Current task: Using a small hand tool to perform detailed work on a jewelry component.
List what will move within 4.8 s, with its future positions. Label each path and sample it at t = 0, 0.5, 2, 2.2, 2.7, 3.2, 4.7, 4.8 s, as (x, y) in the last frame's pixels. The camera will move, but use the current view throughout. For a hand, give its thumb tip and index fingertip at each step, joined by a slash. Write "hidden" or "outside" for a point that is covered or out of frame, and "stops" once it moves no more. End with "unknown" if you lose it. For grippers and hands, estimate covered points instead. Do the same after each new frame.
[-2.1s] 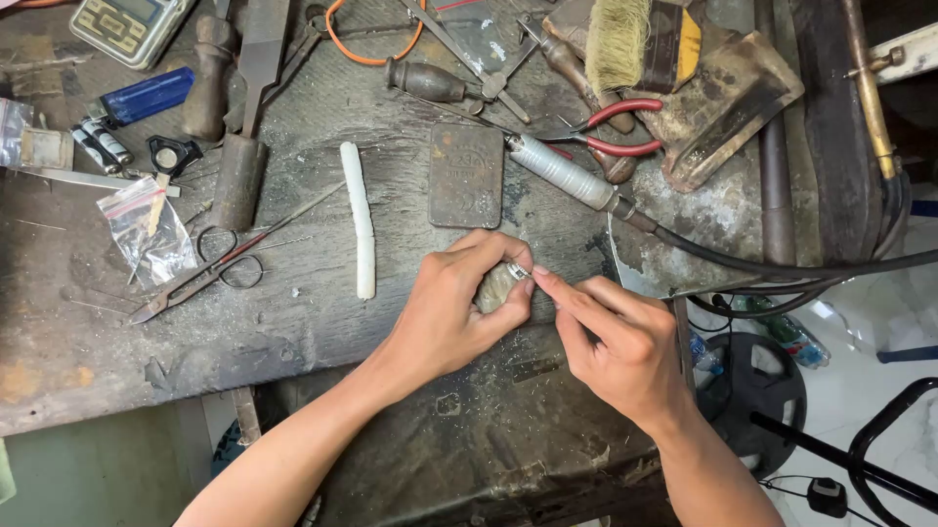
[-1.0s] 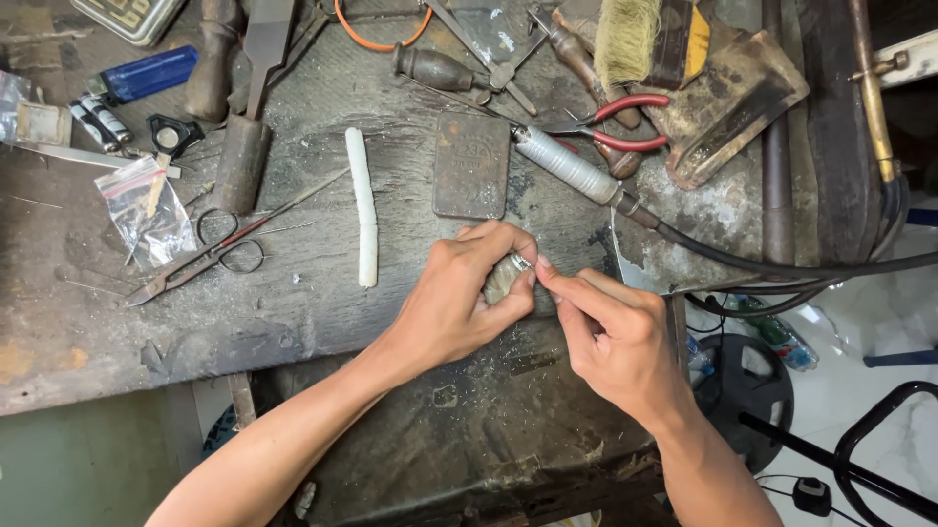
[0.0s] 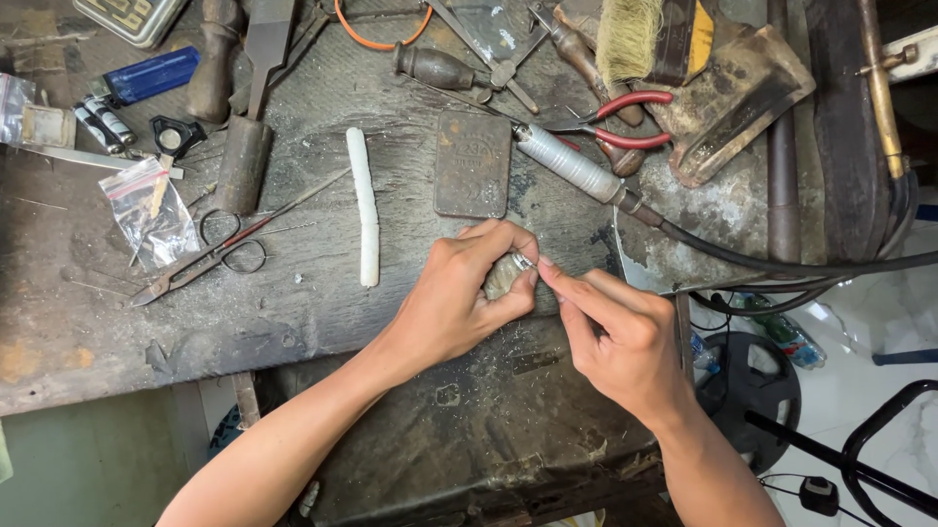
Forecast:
small silver ring: (522, 262) (522, 263) (496, 251) stops
pointed tool with short wooden handle: (614, 151) (614, 151) (614, 151) (614, 151) (614, 151) hidden (565, 285) (565, 284)
left hand: (533, 273)/(538, 260) (534, 275)/(538, 261) (499, 262)/(504, 247) (498, 260)/(502, 245) (499, 265)/(505, 246) (498, 259)/(505, 246) (494, 266)/(495, 253) (494, 266)/(496, 251)
right hand: (565, 282)/(531, 273) (566, 287)/(531, 291) (553, 161)/(534, 146) (485, 94)/(458, 59) (594, 121)/(579, 71) (624, 176)/(652, 169) (529, 269)/(511, 250) (531, 270)/(509, 249)

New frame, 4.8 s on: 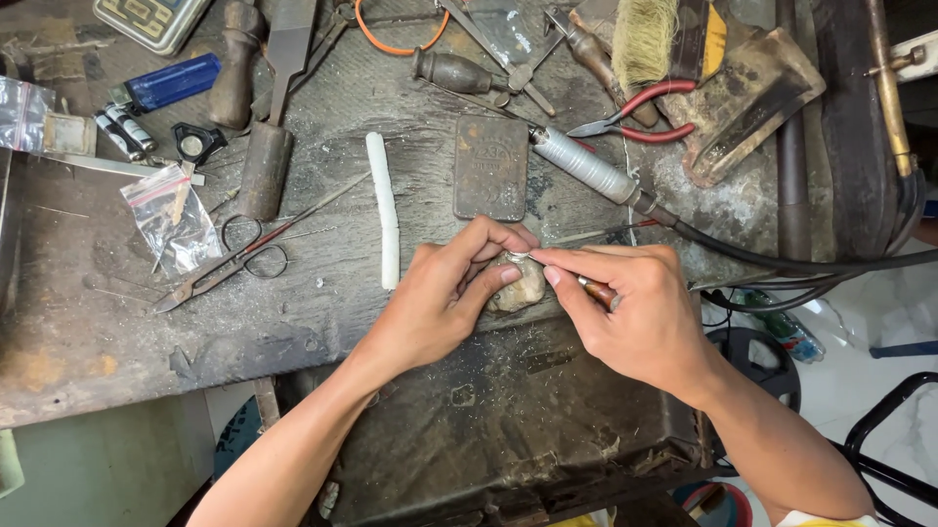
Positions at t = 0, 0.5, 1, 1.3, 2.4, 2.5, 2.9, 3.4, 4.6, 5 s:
pointed tool with short wooden handle: (586, 285) (587, 283) (580, 278) (576, 276) (569, 278) (574, 271) (571, 273) (574, 265) (573, 272) (585, 288)
right hand: (553, 272)/(531, 252) (550, 268)/(531, 252) (545, 267)/(537, 262) (549, 266)/(537, 261) (549, 263)/(556, 299) (547, 261)/(559, 288) (548, 271)/(568, 304) (542, 265)/(563, 290) (549, 263)/(562, 288) (560, 274)/(533, 266)

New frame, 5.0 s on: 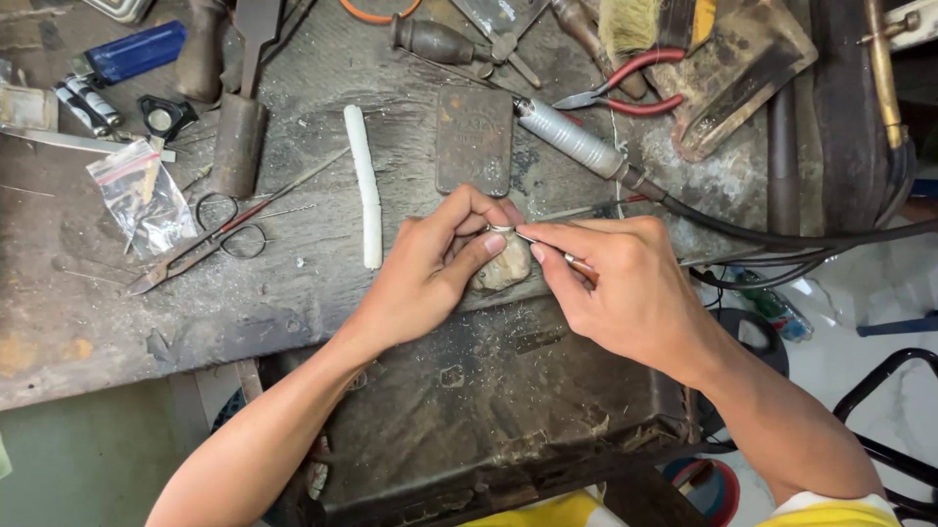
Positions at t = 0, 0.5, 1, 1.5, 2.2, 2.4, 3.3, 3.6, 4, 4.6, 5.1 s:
pointed tool with short wooden handle: (570, 261) (567, 245) (564, 242) (559, 235) (555, 245) (555, 247) (557, 232) (557, 235) (550, 244) (586, 268) (585, 272)
right hand: (545, 248)/(518, 240) (542, 236)/(512, 229) (536, 234)/(530, 245) (537, 234)/(551, 258) (525, 247)/(543, 273) (526, 248)/(547, 274) (524, 242)/(546, 263) (527, 247)/(548, 268) (529, 237)/(546, 262) (557, 261)/(548, 242) (555, 266)/(547, 236)

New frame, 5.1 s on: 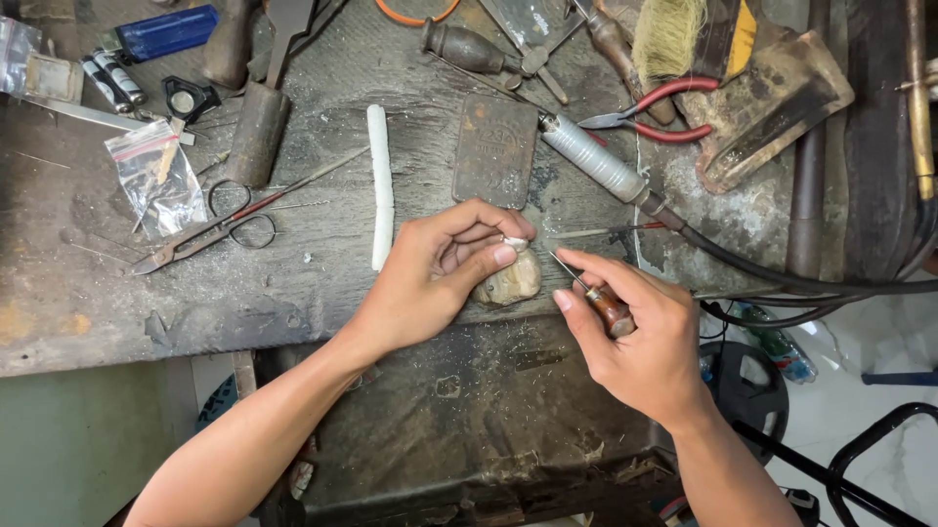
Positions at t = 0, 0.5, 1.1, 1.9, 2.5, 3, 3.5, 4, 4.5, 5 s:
small silver ring: (514, 242) (496, 232) (511, 251) stops
pointed tool with short wooden handle: (596, 296) (591, 299) (576, 299) (562, 290) (562, 288) (566, 281) (562, 281) (559, 279) stops
left hand: (509, 248)/(523, 238) (507, 251)/(519, 215) (504, 251)/(520, 242) (502, 252)/(501, 261) (501, 253)/(497, 262) (503, 256)/(499, 268) (501, 254)/(499, 269) (501, 253)/(498, 265) stops
right hand: (566, 287)/(561, 255) (558, 286)/(554, 259) (557, 277)/(537, 271) (551, 263)/(526, 276) (552, 261)/(531, 278) (543, 264)/(532, 278) (542, 271)/(536, 289) (541, 259)/(535, 285) (538, 262)/(537, 290) (533, 261)/(539, 291)

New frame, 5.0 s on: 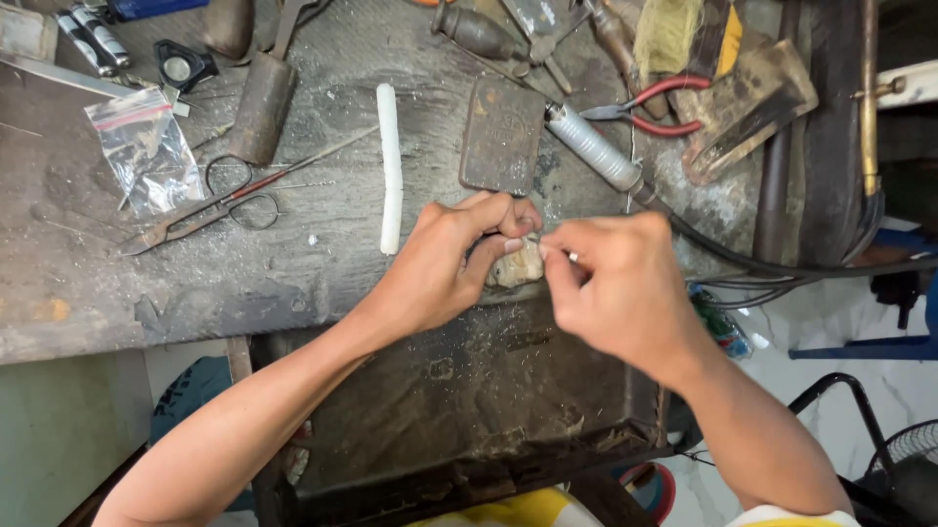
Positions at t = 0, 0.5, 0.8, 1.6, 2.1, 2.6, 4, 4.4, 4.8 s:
right hand: (546, 244)/(552, 273) (550, 243)/(553, 270) (551, 239)/(555, 258) (559, 245)/(538, 256) (558, 237)/(535, 252) (555, 240)/(541, 261) (551, 247)/(563, 283) (555, 239)/(552, 263) (553, 246)/(539, 238)

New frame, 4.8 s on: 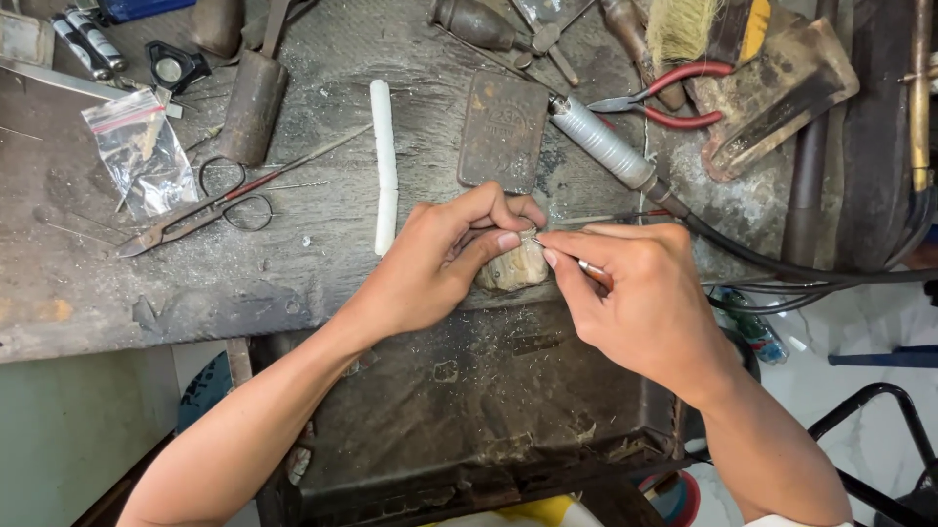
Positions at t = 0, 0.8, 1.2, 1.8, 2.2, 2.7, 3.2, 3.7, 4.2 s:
right hand: (552, 250)/(538, 241) (549, 250)/(541, 241) (556, 252)/(548, 257) (552, 244)/(539, 257) (552, 244)/(588, 277) (558, 250)/(566, 289) (548, 251)/(531, 240) (550, 252)/(539, 240) (551, 249)/(540, 243)

